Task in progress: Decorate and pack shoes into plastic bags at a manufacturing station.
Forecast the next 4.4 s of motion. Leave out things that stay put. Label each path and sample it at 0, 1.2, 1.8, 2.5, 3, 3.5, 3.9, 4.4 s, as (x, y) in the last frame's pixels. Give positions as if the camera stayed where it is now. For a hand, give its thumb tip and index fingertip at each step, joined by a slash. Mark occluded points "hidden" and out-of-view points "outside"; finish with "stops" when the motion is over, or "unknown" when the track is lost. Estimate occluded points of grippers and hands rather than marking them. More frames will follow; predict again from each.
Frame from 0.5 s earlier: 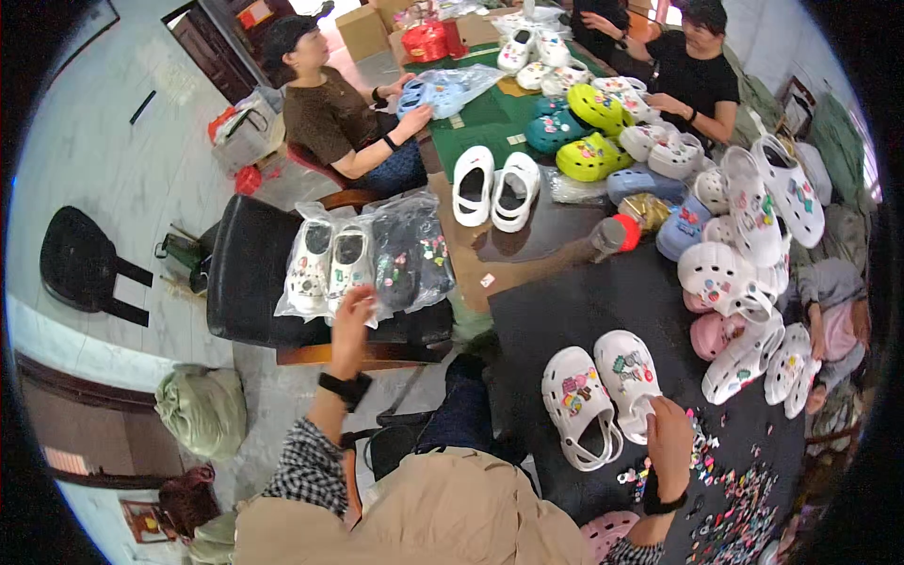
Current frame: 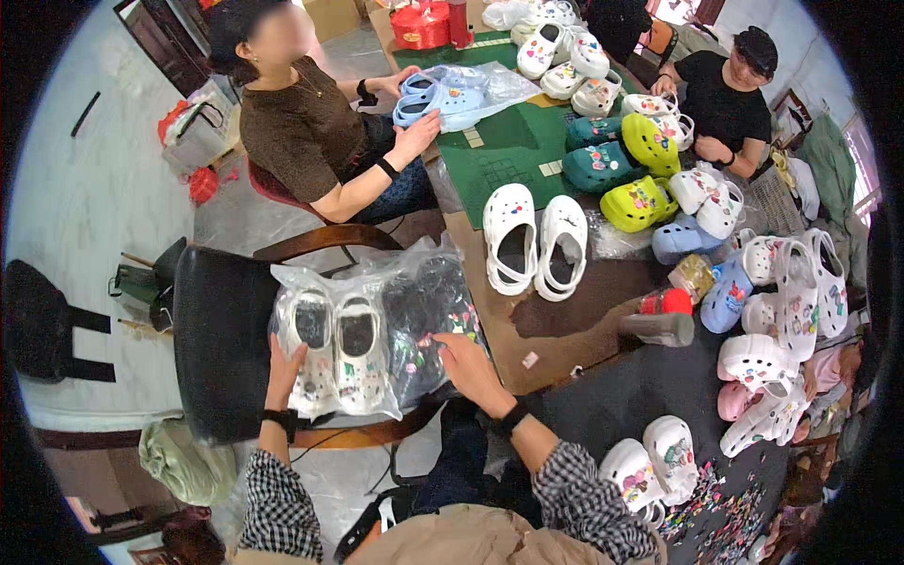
bagged pair of white clogs: (335, 347) (570, 244) (758, 556) outside outside stops
bagged pair of black clogs: (428, 325) (745, 488) outside outside outside stops
left hand: (307, 346)/(278, 334) (507, 335)/(525, 304) unknown
right hand: (442, 355)/(439, 334) (683, 535)/(726, 519) unknown

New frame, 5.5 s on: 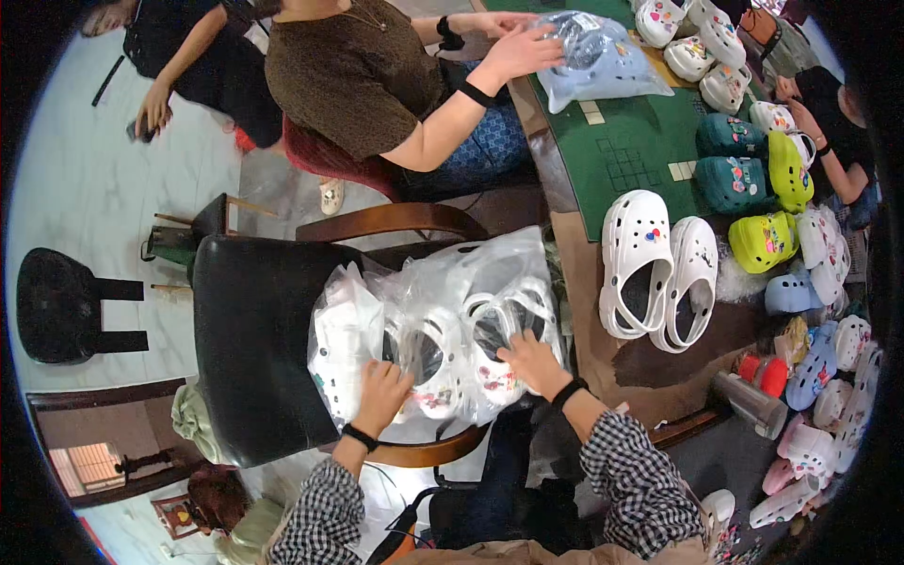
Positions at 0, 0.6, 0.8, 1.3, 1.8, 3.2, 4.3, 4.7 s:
bagged pair of white clogs: (506, 332) (519, 394) (542, 420) outside hidden hidden hidden hidden
bagged pair of white clogs: (417, 353) (403, 367) (411, 371) (423, 395) outside hidden outside hidden
left hand: (411, 393)/(409, 382) (376, 371)/(370, 364) (380, 361)/(377, 357) (351, 405)/(332, 414) unknown
right hand: (514, 362)/(506, 356) (517, 427)/(512, 417) (534, 458)/(530, 444) outside unknown

